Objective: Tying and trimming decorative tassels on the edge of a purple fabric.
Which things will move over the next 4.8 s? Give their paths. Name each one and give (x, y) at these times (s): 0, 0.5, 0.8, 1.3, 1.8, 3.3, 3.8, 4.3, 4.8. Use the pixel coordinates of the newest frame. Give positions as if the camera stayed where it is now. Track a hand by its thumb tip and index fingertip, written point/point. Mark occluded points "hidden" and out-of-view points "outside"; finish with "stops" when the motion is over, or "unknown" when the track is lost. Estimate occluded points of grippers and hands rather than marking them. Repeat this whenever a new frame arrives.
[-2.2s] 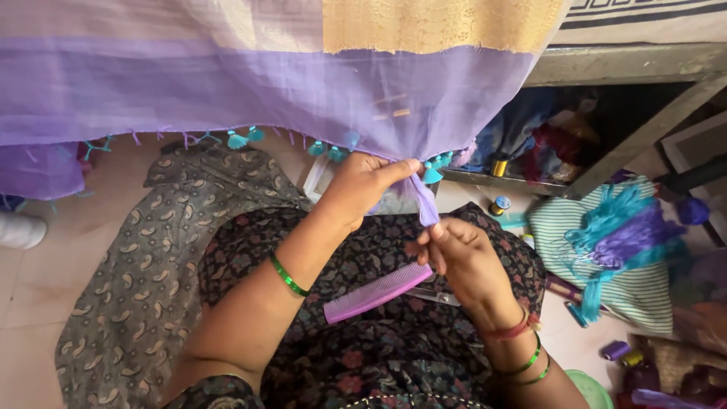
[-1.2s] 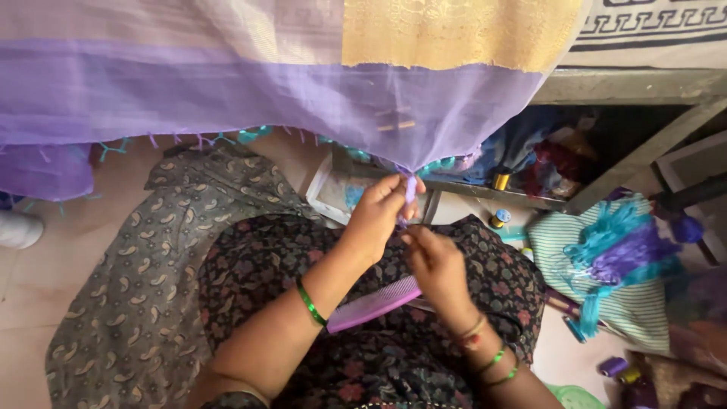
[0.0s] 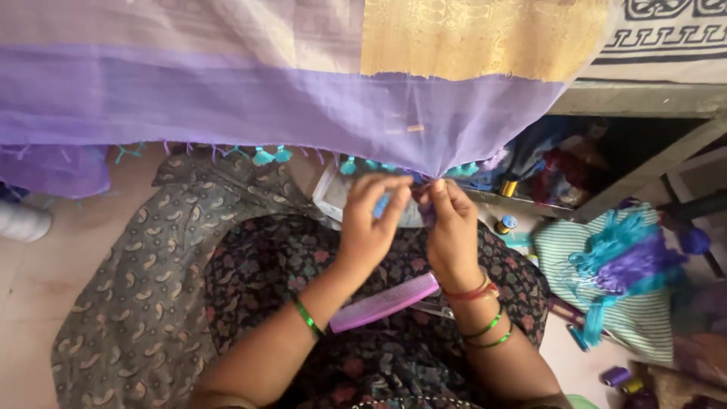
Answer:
pink comb: (384, 302) (372, 310) (385, 295) (494, 240) (484, 216) (370, 290) stops
lavender thread bundle with needle: (425, 199) (411, 205) (414, 199) (423, 206) (417, 194) (438, 223) (426, 216) (421, 215) (419, 217)
purple and gold fabric with tassels: (341, 99) (328, 104) (339, 94) (347, 94) (343, 97) (327, 117) (327, 119) (321, 117) (321, 115)
thin gold thread: hidden hidden hidden hidden hidden hidden (643, 13) (637, 18) (630, 24)
left hand: (410, 193)/(407, 187) (415, 184)/(423, 189) (426, 176)/(434, 182) (434, 177)/(440, 187) (430, 180)/(430, 186) (427, 213)/(433, 213) (423, 207)/(428, 205) (421, 204)/(427, 203) (420, 210)/(422, 206)
right hand: (435, 184)/(422, 194) (381, 295)/(376, 288) (392, 299)/(376, 290) (476, 239)/(455, 225) (473, 223)/(451, 204) (466, 212)/(470, 212) (653, 53)/(650, 34) (536, 162)/(539, 163) (592, 52)/(626, 38)

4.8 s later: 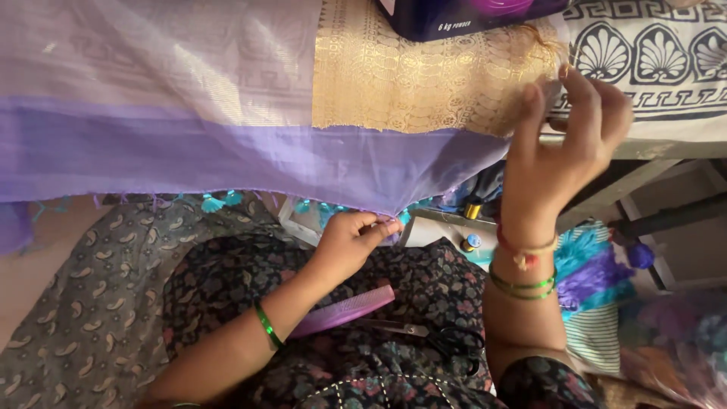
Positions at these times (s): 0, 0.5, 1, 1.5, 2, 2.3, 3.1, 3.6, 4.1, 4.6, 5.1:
lavender thread bundle with needle: (393, 235) (390, 238) (391, 235) (385, 230) (384, 227) (390, 235) (377, 236) (376, 229) (376, 222) (352, 216) (360, 219)
purple and gold fabric with tassels: (299, 139) (302, 141) (303, 143) (301, 136) (313, 134) (310, 136) (319, 124) (318, 129) (323, 124) (315, 124) (324, 129)
thin gold thread: (563, 68) (459, 193) (397, 267) (389, 261) (380, 254) (388, 251) (382, 217) (372, 201) (385, 217) (375, 214) (375, 210)
left hand: (394, 228)/(396, 225) (393, 227)/(394, 226) (385, 218)/(394, 224) (377, 211)/(388, 216) (384, 220)/(394, 223) (388, 219)/(399, 224) (387, 226)/(390, 228) (367, 213)/(369, 204) (377, 218)/(383, 214) (368, 215)/(365, 208) (372, 219)/(368, 211)
right hand: (535, 90)/(561, 80) (526, 140)/(523, 156) (422, 277)/(419, 271) (553, 269)/(560, 278) (385, 278)/(375, 242) (390, 282)/(393, 239) (383, 204)/(375, 200) (377, 187)/(376, 184) (387, 225)/(389, 213) (397, 232)/(380, 227) (370, 196)/(366, 182)

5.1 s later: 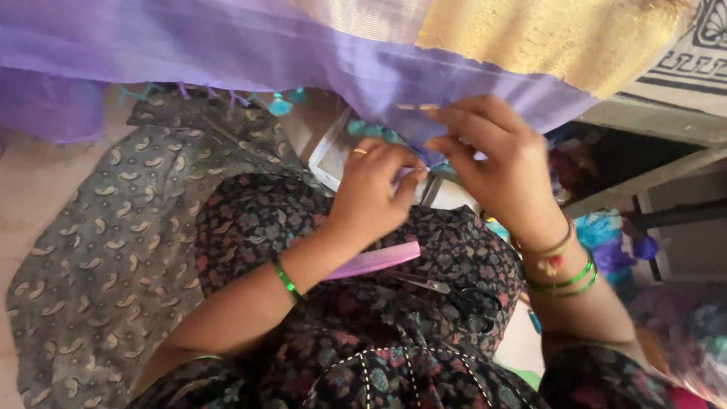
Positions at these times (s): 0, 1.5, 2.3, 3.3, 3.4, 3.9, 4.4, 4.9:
lavender thread bundle with needle: (407, 174) (436, 176) (427, 179) hidden hidden hidden (427, 179) (425, 176)
purple and gold fabric with tassels: (384, 62) (366, 64) (361, 65) (355, 70) (353, 69) (359, 68) (357, 72) (353, 71)
thin gold thread: (429, 166) (439, 175) (430, 179) (434, 179) (432, 178) (428, 172) (435, 183) (432, 174)
left hand: (420, 175)/(416, 166) (428, 181)/(430, 174) (430, 192)/(422, 182) (427, 187)/(430, 182) (427, 188)/(427, 183) (419, 179)/(420, 173) (423, 196)/(420, 190) (417, 197)/(420, 192)
right hand: (431, 149)/(432, 131) (447, 173)/(449, 172) (437, 176)/(434, 179) (454, 189)/(446, 179) (451, 186)/(441, 173) (440, 181)/(432, 167) (451, 170)/(455, 166) (449, 167)/(448, 166)

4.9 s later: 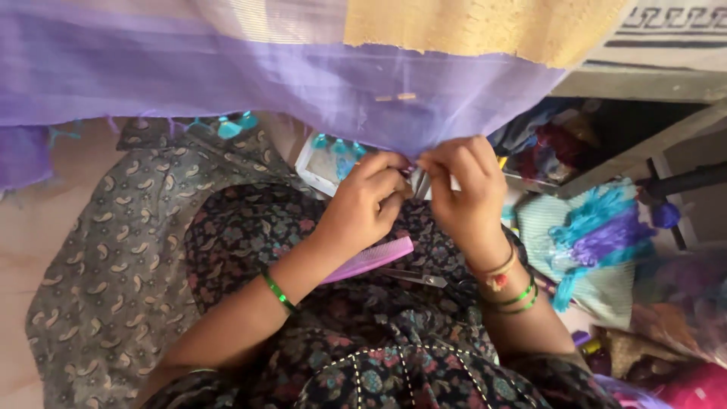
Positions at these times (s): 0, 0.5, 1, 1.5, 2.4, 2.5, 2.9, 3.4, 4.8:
lavender thread bundle with needle: (408, 173) (410, 171) (409, 183) (406, 180) (400, 178) (402, 174) (414, 171) hidden (423, 196)
thin gold thread: (413, 170) (418, 176) (424, 185) (417, 180) (410, 169) (410, 163) (420, 164) (415, 168) (431, 183)
left hand: (402, 195)/(403, 190) (408, 177)/(404, 171) (414, 166)/(402, 161) (416, 170)/(402, 166) (399, 158)/(392, 161) (399, 152)/(393, 157) (406, 168)/(403, 170) (413, 175)/(411, 172) (426, 188)/(420, 180)
right hand: (430, 161)/(428, 161) (426, 184)/(425, 180) (448, 187)/(445, 179) (420, 188)/(434, 170) (435, 181)/(416, 168) (434, 182)/(416, 171) (453, 172)/(437, 157) (426, 168)/(425, 159) (434, 195)/(446, 179)

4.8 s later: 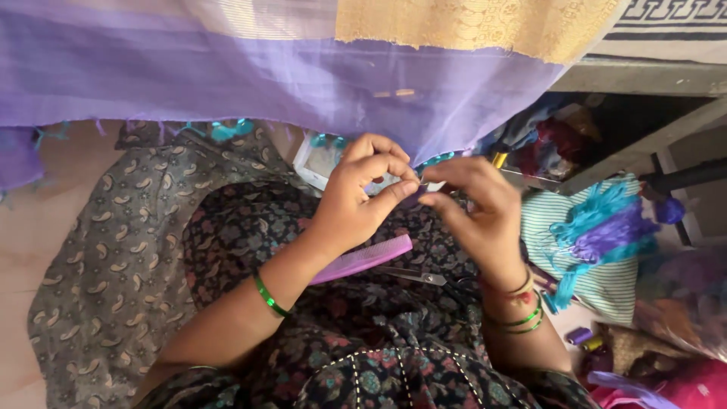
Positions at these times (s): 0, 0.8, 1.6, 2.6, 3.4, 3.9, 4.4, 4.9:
black-handled scissors: (434, 278) (434, 278) (437, 289) (452, 231) (477, 207) (485, 181) (450, 146) (456, 149)
lavender thread bundle with needle: (412, 195) (397, 181) (403, 148) (384, 123) (395, 131) (399, 143) stops
purple and gold fabric with tassels: (318, 70) (314, 70) (329, 69) (306, 54) (310, 50) (327, 49) (320, 46) (321, 47)
thin gold thread: (420, 182) (405, 175) (395, 150) (375, 124) hidden hidden hidden hidden
left hand: (415, 187)/(409, 180) (386, 174)/(381, 175) (393, 165)/(387, 165) (364, 130)/(359, 135) (398, 111)/(400, 111) (401, 131)/(407, 130) (397, 137)/(405, 140) (399, 136)/(405, 137)
right hand: (424, 194)/(435, 177) (425, 186)/(430, 185) (470, 338)/(468, 316) (449, 290)/(459, 277) (483, 260)/(492, 249) (501, 241)/(526, 212) (478, 191)/(498, 166) (480, 201)/(498, 178)

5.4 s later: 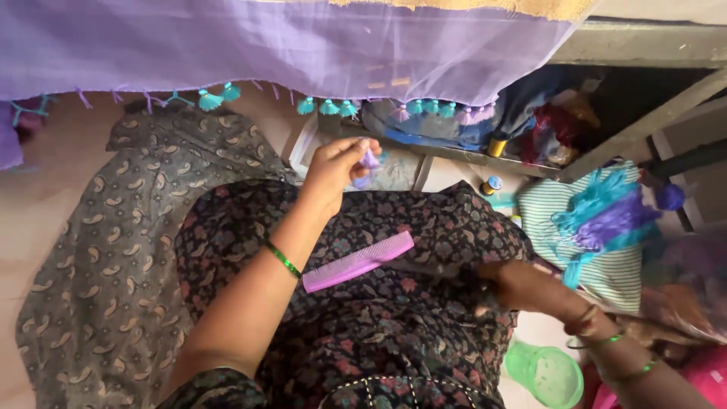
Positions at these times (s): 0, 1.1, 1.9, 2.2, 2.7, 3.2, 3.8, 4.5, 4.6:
black-handled scissors: (443, 273) (430, 292) (430, 292) (430, 292) (430, 292) (474, 304) (437, 298) stops
lavender thread bundle with needle: (366, 167) (472, 213) (478, 229) stops
purple and gold fabric with tassels: (312, 48) (303, 62) (304, 62) (303, 68) (308, 62) (308, 62) (337, 80) stops
left hand: (364, 144)/(373, 145) (397, 120)/(411, 132) (416, 153)/(413, 154) (397, 140)/(392, 112) (359, 104)/(407, 108) (373, 133)/(385, 127) (374, 157)/(377, 158) (355, 229)/(353, 226) (354, 236)/(352, 234)
right hand: (481, 305)/(478, 284) (492, 234)/(497, 228) (467, 262)/(472, 258) (470, 259)/(476, 257) (457, 313)/(455, 290) (504, 335)/(504, 320) (503, 276)/(501, 269) (538, 242)/(542, 247) (559, 239)/(562, 243)

